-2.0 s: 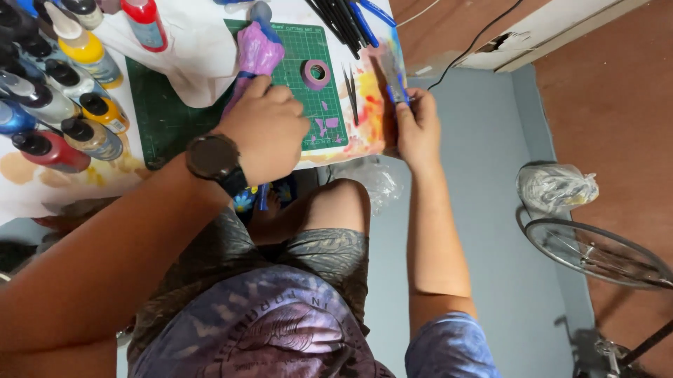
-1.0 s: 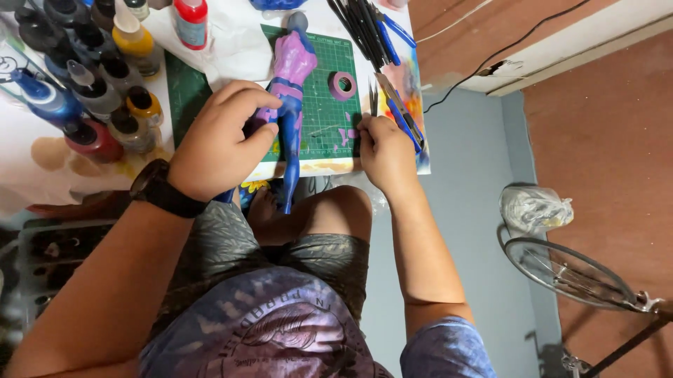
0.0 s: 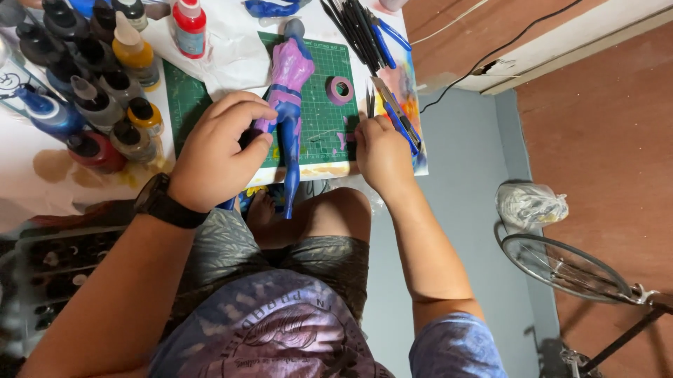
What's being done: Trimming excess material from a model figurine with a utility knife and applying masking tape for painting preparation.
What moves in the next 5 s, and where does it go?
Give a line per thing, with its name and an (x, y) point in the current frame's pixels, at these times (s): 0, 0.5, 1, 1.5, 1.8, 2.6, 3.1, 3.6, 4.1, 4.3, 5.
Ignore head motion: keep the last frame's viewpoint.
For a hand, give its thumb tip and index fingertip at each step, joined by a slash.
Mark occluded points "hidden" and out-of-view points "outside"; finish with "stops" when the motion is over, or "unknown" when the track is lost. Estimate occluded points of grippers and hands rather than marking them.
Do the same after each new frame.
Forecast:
blue figurine with purple masking tape: (285, 103) (285, 106) (285, 106) (286, 107) (294, 109) (353, 222) (356, 246) (387, 243) (382, 230) (389, 239) (395, 245)
small purple tape piece: hidden hidden hidden (370, 133) (374, 139) (385, 228) (389, 257) (413, 266) (413, 266) (410, 265) (406, 267)
left hand: (262, 134)/(272, 117) (264, 136)/(275, 118) (264, 136)/(275, 117) (286, 136)/(270, 98) (285, 132)/(266, 86) (353, 237)/(358, 191) (363, 250)/(364, 195) (386, 244)/(392, 196) (379, 238)/(388, 193) (394, 259)/(393, 201) (392, 281)/(393, 209)
right hand: (361, 131)/(363, 133) (365, 134)/(366, 130) (360, 139)/(366, 131) (372, 137)/(368, 141) (387, 150)/(376, 144) (385, 236)/(392, 234) (394, 257)/(391, 261) (425, 265)/(419, 267) (424, 265)/(417, 271) (420, 266)/(414, 272) (418, 272)/(412, 278)

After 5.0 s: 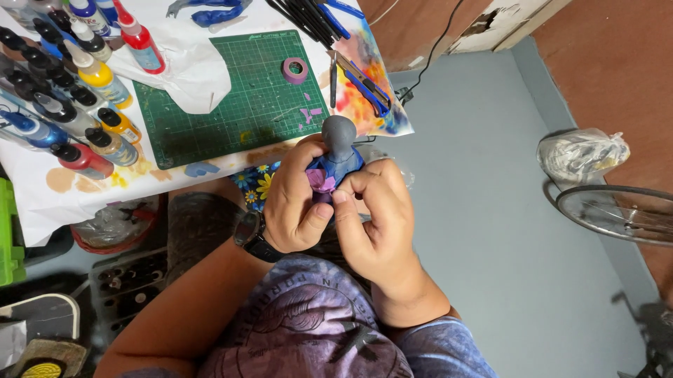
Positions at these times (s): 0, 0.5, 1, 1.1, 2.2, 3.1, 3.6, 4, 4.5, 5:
blue figurine with purple masking tape: (331, 176) (328, 178) (327, 181) (327, 181) (325, 180) (322, 186) (324, 182) (319, 191) (317, 192) (278, 170)
left hand: (327, 206)/(323, 144) (322, 211)/(318, 145) (321, 216)/(318, 149) (320, 217)/(318, 149) (306, 173)/(314, 128) (301, 154)/(315, 128) (312, 160)/(318, 130) (302, 157)/(314, 133) (305, 160)/(309, 132) (260, 128)/(257, 108)
right hand: (342, 190)/(342, 198) (338, 192)/(341, 200) (337, 196)/(341, 204) (337, 196)/(339, 204) (334, 172)/(346, 172) (332, 171)/(348, 179) (330, 171)/(347, 180) (340, 175)/(355, 157) (334, 175)/(350, 153) (327, 158)/(331, 139)

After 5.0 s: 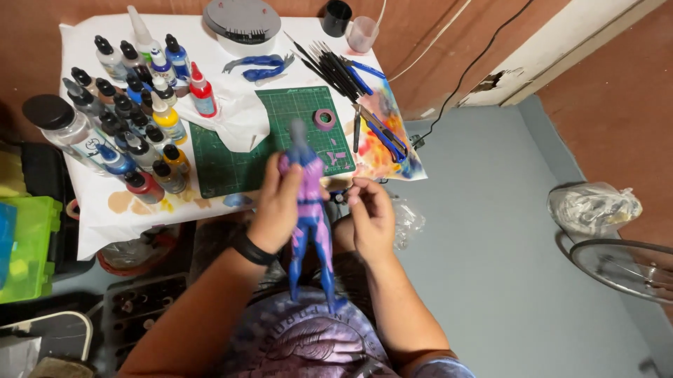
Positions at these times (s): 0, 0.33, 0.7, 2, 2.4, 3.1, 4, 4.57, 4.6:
blue figurine with purple masking tape: (307, 205) (277, 147) (268, 121) (251, 113) stops
purple masking tape roll: (324, 120) (324, 120) (324, 117) (356, 186) (358, 184) (360, 191) stops
left hand: (296, 168)/(294, 151) (292, 105)/(277, 101) (283, 84)/(262, 82) (346, 183)/(361, 179) (348, 189)/(356, 186) (353, 196)/(359, 194) stops
right hand: (351, 197)/(355, 180) (371, 160)/(368, 153) (338, 135)/(333, 123) (368, 198)/(380, 173) (367, 196)/(372, 191) (367, 202)/(375, 197) (372, 202)/(375, 195) (374, 201)/(371, 200) (376, 201)/(371, 200)

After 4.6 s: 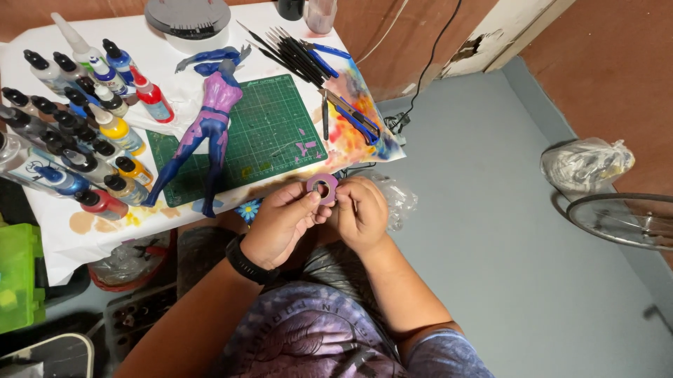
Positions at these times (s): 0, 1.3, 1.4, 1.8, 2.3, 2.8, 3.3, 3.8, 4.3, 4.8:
blue utility knife: (353, 117) (353, 117) (353, 117) (353, 117) (353, 117) (353, 117) (353, 117) (338, 103) (295, 110) (268, 127)
long purple tape strip: hidden (281, 105) (277, 102) (271, 111) (270, 114) (267, 117) (260, 124) (271, 116) (268, 121) (273, 114)
left hand: (320, 190)/(324, 191) (275, 113)/(256, 121) (275, 113)/(256, 120) (273, 122)/(250, 132) (258, 129)/(245, 129) (259, 131)/(240, 136) (256, 132)/(236, 136) (257, 136)/(239, 140) (254, 141)/(238, 144) (252, 139)/(238, 146)
right hand: (341, 192)/(337, 191) (293, 92)/(295, 98) (287, 89)/(290, 93) (284, 96)/(286, 97) (291, 105)/(282, 106) (292, 124)/(281, 98) (278, 139)/(264, 113) (339, 123)/(355, 101) (314, 137)/(315, 108) (296, 152)/(280, 130)

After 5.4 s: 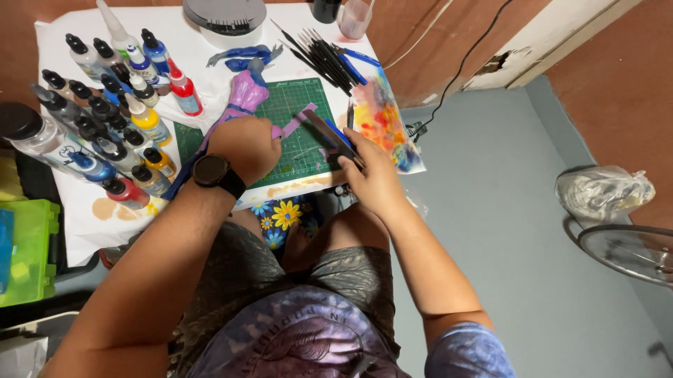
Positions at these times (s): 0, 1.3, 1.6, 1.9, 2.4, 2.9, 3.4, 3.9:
blue utility knife: (336, 134) (378, 138) (328, 128) (316, 122) (311, 121) (306, 123) (313, 128) (319, 114)
left hand: (278, 136)/(260, 146) (280, 87)/(280, 84) (325, 197)/(306, 160) stops
right hand: (342, 159)/(343, 127) (387, 158)/(386, 141) (345, 147)/(343, 129) (337, 141)/(331, 124) (334, 140)/(328, 125) (330, 143)/(323, 128) (338, 148)/(331, 133) (342, 134)/(338, 119)

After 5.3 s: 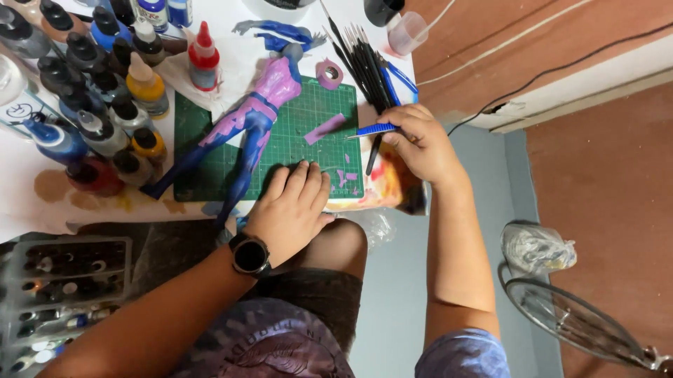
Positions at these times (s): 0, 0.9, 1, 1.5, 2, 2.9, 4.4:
blue utility knife: (376, 130) (339, 114) (339, 115) (341, 112) (349, 107) (379, 93) (396, 137)
left hand: (336, 215)/(325, 176) (332, 201)/(325, 172) (332, 202)/(325, 172) (333, 202)/(325, 174) (334, 203)/(325, 174) (331, 211)/(324, 175) (334, 215)/(325, 178)
right hand: (380, 136)/(380, 120) (349, 109)/(341, 101) (350, 110)/(342, 101) (354, 106)/(347, 99) (360, 103)/(354, 96) (394, 88)/(383, 83) (405, 156)/(408, 151)

